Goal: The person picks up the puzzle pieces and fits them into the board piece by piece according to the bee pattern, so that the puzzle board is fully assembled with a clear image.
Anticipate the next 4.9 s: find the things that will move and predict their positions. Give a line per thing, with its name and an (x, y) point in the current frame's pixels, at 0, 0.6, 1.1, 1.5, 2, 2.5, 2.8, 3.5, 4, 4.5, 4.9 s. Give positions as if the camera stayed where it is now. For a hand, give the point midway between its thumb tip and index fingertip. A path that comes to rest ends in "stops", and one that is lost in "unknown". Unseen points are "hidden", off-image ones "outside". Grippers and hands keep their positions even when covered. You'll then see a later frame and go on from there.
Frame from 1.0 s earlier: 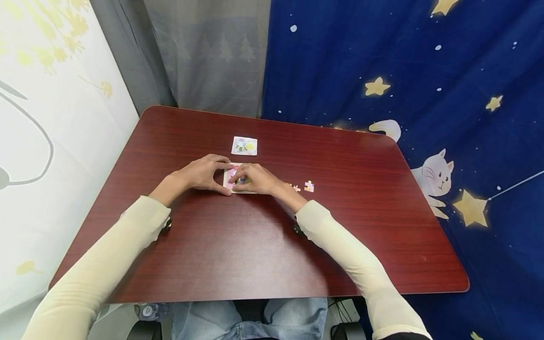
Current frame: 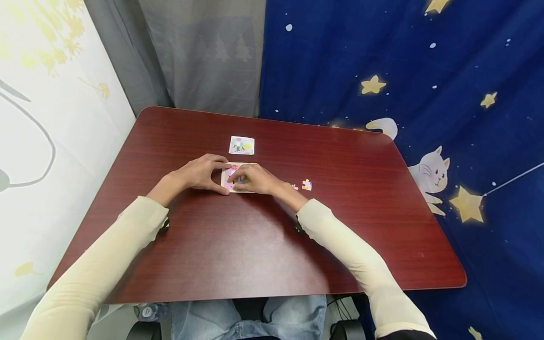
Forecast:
pink puzzle piece with black markings: (294, 186) (294, 186) (294, 186) (294, 186) (294, 186) (290, 188) (289, 188) (274, 183) (262, 181) (252, 183) (245, 183)
right hand: (226, 185) (244, 180) (257, 179) (267, 179) (277, 181) (284, 187) (283, 187) (269, 183) (257, 181) (246, 182) (238, 183)

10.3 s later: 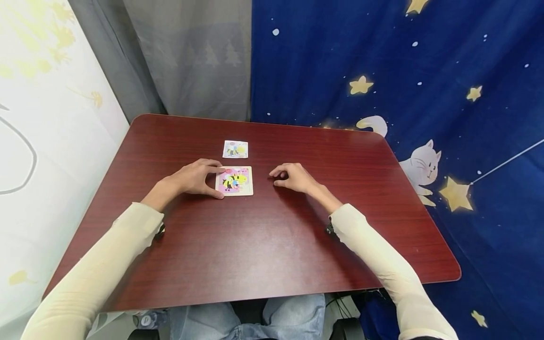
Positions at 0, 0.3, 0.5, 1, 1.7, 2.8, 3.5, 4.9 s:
pink and yellow puzzle piece: hidden hidden hidden (300, 185) (297, 185) (264, 183) (249, 185) (243, 188)
right hand: (267, 179) (275, 180) (280, 181) (292, 184) (290, 186) (257, 183) (242, 186) (237, 190)

